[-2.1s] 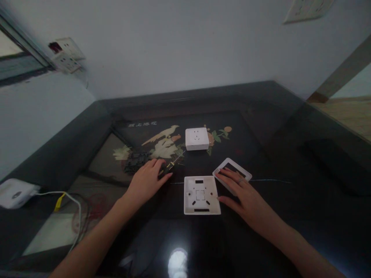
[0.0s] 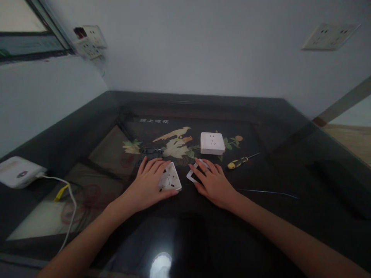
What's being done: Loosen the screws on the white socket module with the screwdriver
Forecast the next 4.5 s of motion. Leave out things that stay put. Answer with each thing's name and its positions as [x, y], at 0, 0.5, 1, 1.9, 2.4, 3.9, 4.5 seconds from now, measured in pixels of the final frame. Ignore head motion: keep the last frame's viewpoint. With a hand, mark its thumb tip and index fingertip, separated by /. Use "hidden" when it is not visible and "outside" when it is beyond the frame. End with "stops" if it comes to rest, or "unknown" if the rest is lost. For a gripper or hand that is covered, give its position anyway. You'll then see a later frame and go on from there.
yellow and black screwdriver: [241, 161] [241, 161] [241, 161] [241, 161] [241, 161] [244, 129] [239, 136]
white socket module with box: [212, 143] [212, 143] [212, 143] [213, 139] [220, 181] [218, 188] [218, 191]
empty white mounting box: [167, 178] [157, 168] [161, 169] [168, 170] stops
white faceplate frame: [200, 171] [177, 150] [174, 144] [178, 148] stops
white faceplate frame: [212, 141] [212, 141] [212, 141] [214, 136] [230, 179] [229, 182] [230, 184]
left hand: [176, 192]/[171, 163] [164, 172]/[158, 152] [167, 174]/[165, 155] [168, 168]/[170, 153] [225, 201]/[219, 159] [230, 218]/[214, 161] [229, 221]/[218, 168]
right hand: [196, 181]/[190, 166] [171, 160]/[170, 149] [167, 154]/[165, 145] [212, 150]/[210, 129] [225, 188]/[208, 165] [271, 77]/[246, 117] [263, 89]/[251, 130]

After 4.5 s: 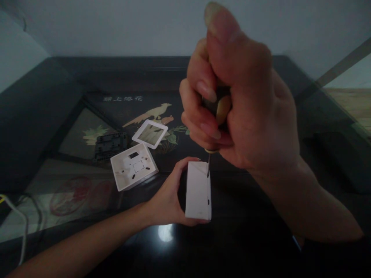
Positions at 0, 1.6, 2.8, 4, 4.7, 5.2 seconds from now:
yellow and black screwdriver: hidden hidden hidden [240, 173] [246, 162] [246, 162]
white socket module with box: [198, 190] [196, 193] hidden [192, 186] [187, 192] [196, 193]
white faceplate frame: [209, 190] [212, 203] [222, 240] [231, 192] [227, 172] [225, 165]
left hand: [210, 228]/[199, 159] [206, 236]/[196, 159] unknown

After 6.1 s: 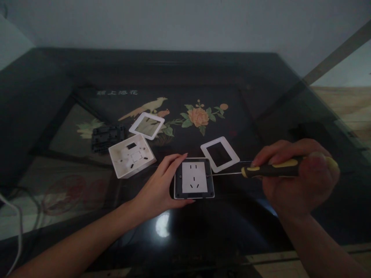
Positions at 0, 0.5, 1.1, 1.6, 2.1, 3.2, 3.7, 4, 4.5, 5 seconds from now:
yellow and black screwdriver: [267, 170] [256, 162] [237, 148] [228, 150] [230, 152] [226, 149] [228, 149] [230, 146] [226, 148] [224, 141]
left hand: [190, 198]/[190, 154] [191, 197]/[190, 158] [190, 197]/[187, 158] [190, 197]/[187, 157] [190, 196]/[188, 155] [189, 196]/[188, 155] [189, 195]/[189, 155] [192, 200]/[188, 153] [183, 177]/[187, 154] [182, 178]/[184, 154]

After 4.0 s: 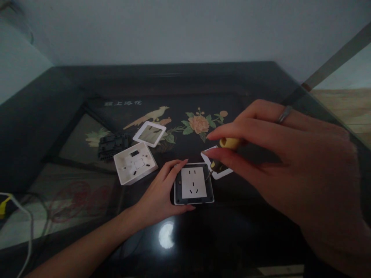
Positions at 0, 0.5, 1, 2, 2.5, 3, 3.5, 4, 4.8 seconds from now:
left hand: [193, 208]/[188, 160] [183, 184]/[187, 161] stops
right hand: [212, 144]/[207, 140] [218, 146]/[201, 136] [212, 145]/[199, 130] [218, 151]/[198, 135] [222, 150]/[198, 131] [225, 154]/[197, 136] [227, 154]/[200, 138] [227, 161]/[200, 140] [227, 157]/[201, 140]

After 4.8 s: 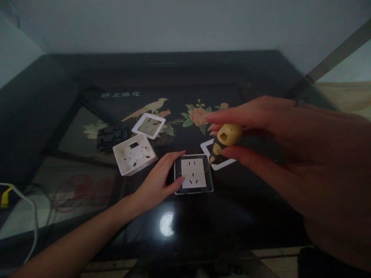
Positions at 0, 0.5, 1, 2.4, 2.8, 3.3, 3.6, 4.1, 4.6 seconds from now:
yellow and black screwdriver: [221, 146] [218, 143] [218, 147] [130, 145] [153, 147] [158, 147] [158, 148] [161, 151] [160, 161]
left hand: [183, 175]/[185, 154] [183, 176]/[185, 154] [183, 176]/[186, 155] [128, 118]/[139, 115] [160, 130]/[163, 126] [160, 133]/[167, 128] [158, 134]/[166, 128] [162, 151]/[180, 137] [183, 173]/[180, 150]
right hand: [229, 143]/[202, 125] [224, 137]/[201, 109] [220, 145]/[195, 116] [195, 195]/[190, 155] [196, 194]/[188, 160] stops

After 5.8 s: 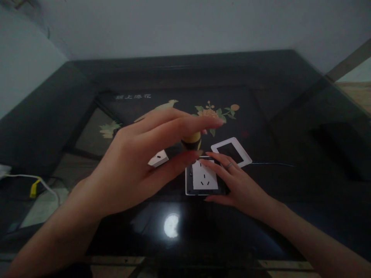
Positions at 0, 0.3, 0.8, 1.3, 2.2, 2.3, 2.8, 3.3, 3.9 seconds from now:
yellow and black screwdriver: [191, 145] [193, 152] [185, 150] [182, 147] [187, 144] [187, 143] [185, 144] [181, 145] [188, 143]
left hand: [197, 153]/[216, 124] [202, 160]/[212, 133] [198, 155]/[206, 135] [197, 155]/[198, 137] [185, 155]/[209, 119] [193, 153]/[209, 125] [190, 157]/[209, 119] [187, 153]/[205, 112] [198, 154]/[213, 116]

